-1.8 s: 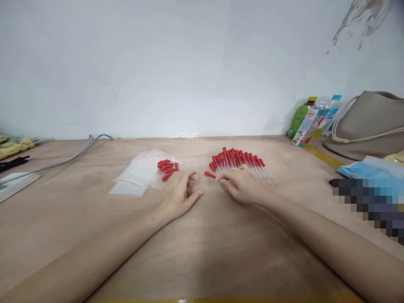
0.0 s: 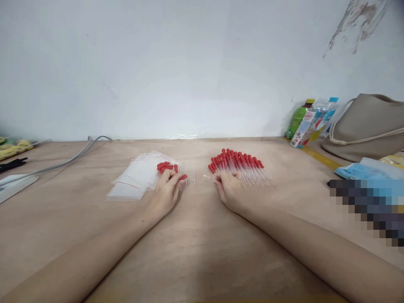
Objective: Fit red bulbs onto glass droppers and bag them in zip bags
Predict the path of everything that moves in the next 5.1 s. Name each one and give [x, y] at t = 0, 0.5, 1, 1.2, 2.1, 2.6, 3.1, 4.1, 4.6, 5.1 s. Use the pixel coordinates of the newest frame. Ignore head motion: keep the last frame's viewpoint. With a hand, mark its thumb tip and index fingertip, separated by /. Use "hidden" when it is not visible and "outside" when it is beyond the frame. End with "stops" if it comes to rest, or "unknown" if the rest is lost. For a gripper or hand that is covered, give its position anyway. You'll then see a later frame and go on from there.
red rubber bulb: [182, 178] [200, 190] [200, 191] [201, 195] [200, 200] [211, 169] [223, 151] hidden hidden hidden
glass dropper tube: [214, 178] [218, 191] [217, 193] [217, 196] [215, 199] [225, 178] [231, 165] hidden hidden hidden
left hand: [182, 180]/[186, 176] [203, 192]/[204, 191] [204, 193]/[205, 191] [204, 196]/[207, 197] [206, 202]/[208, 201] [200, 193]/[200, 181] [201, 194]/[197, 199] [166, 166]/[167, 160] [179, 173]/[179, 165] [174, 173]/[174, 168]
right hand: [217, 181]/[216, 182] [222, 195]/[216, 193] [221, 197]/[215, 196] [221, 197]/[214, 198] [213, 199]/[214, 206] [226, 176]/[223, 179] [225, 158]/[227, 165] [194, 172]/[198, 172] [203, 173]/[207, 175] [205, 173]/[207, 176]

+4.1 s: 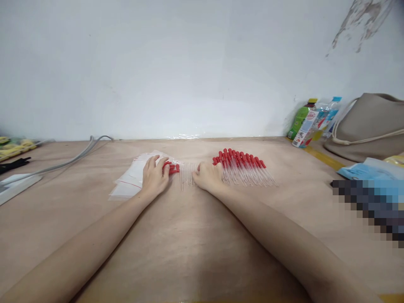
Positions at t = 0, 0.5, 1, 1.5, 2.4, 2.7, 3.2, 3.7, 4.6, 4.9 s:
red rubber bulb: hidden hidden [171, 171] [172, 169] [201, 187] [200, 190] [202, 195] [203, 197] [221, 163] [225, 152]
glass dropper tube: hidden [205, 176] [205, 176] [223, 178] [221, 188] [218, 192] [220, 195] [218, 197] [234, 173] [234, 164]
left hand: [168, 165]/[169, 159] [180, 172]/[181, 165] [176, 173]/[176, 167] [173, 173]/[172, 167] [204, 191]/[204, 187] [203, 192]/[205, 191] [206, 198]/[208, 197] [208, 201]/[210, 199] [204, 198]/[205, 183] [204, 199]/[207, 195]
right hand: [196, 171]/[200, 172] [205, 173]/[208, 175] [207, 172]/[209, 175] [222, 180]/[218, 174] [221, 192]/[217, 191] [221, 194]/[216, 194] [222, 195]/[219, 198] [218, 198]/[220, 203] [233, 173]/[235, 178] [226, 157]/[232, 167]

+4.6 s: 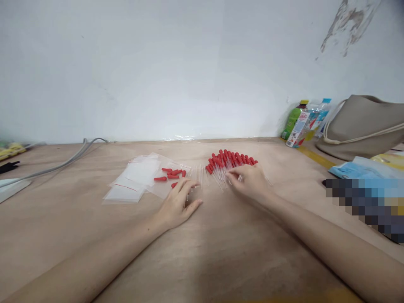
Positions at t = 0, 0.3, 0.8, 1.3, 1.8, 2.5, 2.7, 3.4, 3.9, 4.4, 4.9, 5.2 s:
red rubber bulb: [217, 164] [220, 153] hidden hidden hidden hidden hidden hidden hidden hidden hidden hidden
glass dropper tube: [229, 174] [230, 165] hidden hidden hidden hidden hidden hidden hidden hidden hidden hidden
red rubber bulb: hidden hidden hidden [176, 184] [186, 179] [197, 192] [198, 193] [199, 200] [198, 203] [198, 202] [219, 150] hidden
glass dropper tube: hidden hidden [205, 177] [204, 177] [225, 182] [216, 192] [217, 193] [215, 198] [215, 201] [213, 201] [229, 162] hidden
left hand: [200, 200]/[201, 185] [200, 201]/[203, 197] [193, 199]/[188, 191] [187, 188]/[179, 184] [183, 185]/[182, 184] [199, 194]/[201, 193] [199, 194]/[201, 193] [203, 201]/[206, 204] [204, 205]/[205, 205] [203, 206]/[206, 202] [202, 203]/[202, 205] [202, 203]/[201, 205]
right hand: [228, 174]/[230, 179] [221, 159]/[227, 168] [207, 170]/[213, 175] [209, 174]/[210, 177] [229, 185]/[224, 181] [224, 194]/[222, 196] [223, 194]/[221, 195] [220, 197]/[216, 200] [216, 201]/[217, 207] [214, 202]/[217, 210] [224, 159]/[231, 168] [213, 164]/[217, 166]

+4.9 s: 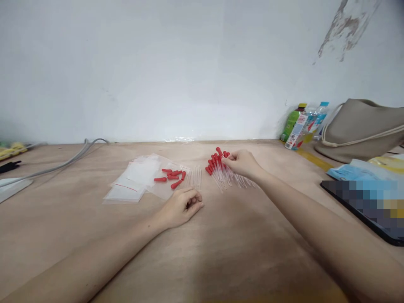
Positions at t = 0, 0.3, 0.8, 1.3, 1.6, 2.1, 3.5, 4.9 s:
red rubber bulb: [176, 184] [176, 184] [176, 184] [175, 183] [174, 181] [192, 191] [195, 203] hidden
glass dropper tube: hidden hidden hidden [199, 179] [199, 178] [218, 187] [212, 201] hidden
glass dropper with red bulb: hidden hidden [207, 161] [199, 165] stops
left hand: [202, 203]/[202, 205] [202, 204]/[201, 205] [196, 197]/[194, 197] [179, 184]/[175, 183] [177, 182]/[175, 182] [194, 193]/[195, 190] [201, 206]/[201, 206] [195, 195]/[192, 197]
right hand: [224, 160]/[230, 169] [213, 165]/[217, 167] [206, 166]/[209, 169] [200, 177]/[204, 177] [201, 176]/[204, 179] [223, 190]/[214, 185] [212, 201]/[215, 209] [203, 168]/[210, 170]

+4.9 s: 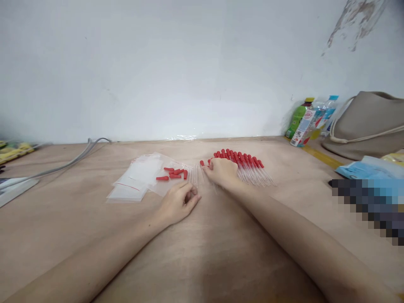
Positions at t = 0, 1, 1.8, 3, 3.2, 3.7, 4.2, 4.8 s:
red rubber bulb: hidden [181, 179] [184, 180] [198, 200] [198, 202] [199, 196] hidden hidden
glass dropper tube: hidden [216, 181] [222, 184] [215, 199] [214, 201] [216, 198] hidden hidden
left hand: [197, 194]/[194, 196] [186, 182]/[182, 179] [187, 183]/[188, 181] [204, 203]/[205, 202] [204, 204]/[205, 203] [202, 198]/[202, 186] [197, 194]/[197, 187] [176, 176]/[173, 173]
right hand: [205, 166]/[212, 169] [213, 181]/[216, 185] [227, 187]/[221, 186] [219, 198]/[218, 202] [216, 200]/[218, 206] [216, 197]/[219, 203] [216, 164]/[219, 168] [199, 173]/[202, 175]

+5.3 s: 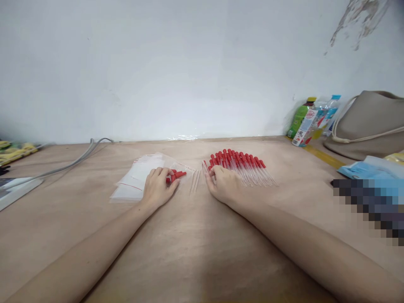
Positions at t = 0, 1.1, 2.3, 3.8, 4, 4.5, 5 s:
red rubber bulb: [170, 179] [200, 192] [201, 203] hidden hidden hidden hidden
glass dropper tube: [207, 173] [219, 192] [217, 201] hidden hidden hidden hidden
glass dropper tube: hidden hidden hidden [200, 176] [200, 176] [201, 176] [215, 177]
left hand: [177, 179]/[173, 178] [204, 195]/[199, 191] [206, 205]/[207, 203] [202, 198]/[202, 196] [201, 194]/[198, 192] [174, 178]/[170, 176] [174, 176]/[170, 176]
right hand: [209, 174]/[212, 176] [223, 196]/[218, 195] [219, 200]/[220, 205] [218, 161]/[221, 166] [210, 164]/[215, 169] [203, 172]/[207, 177] [215, 177]/[215, 178]

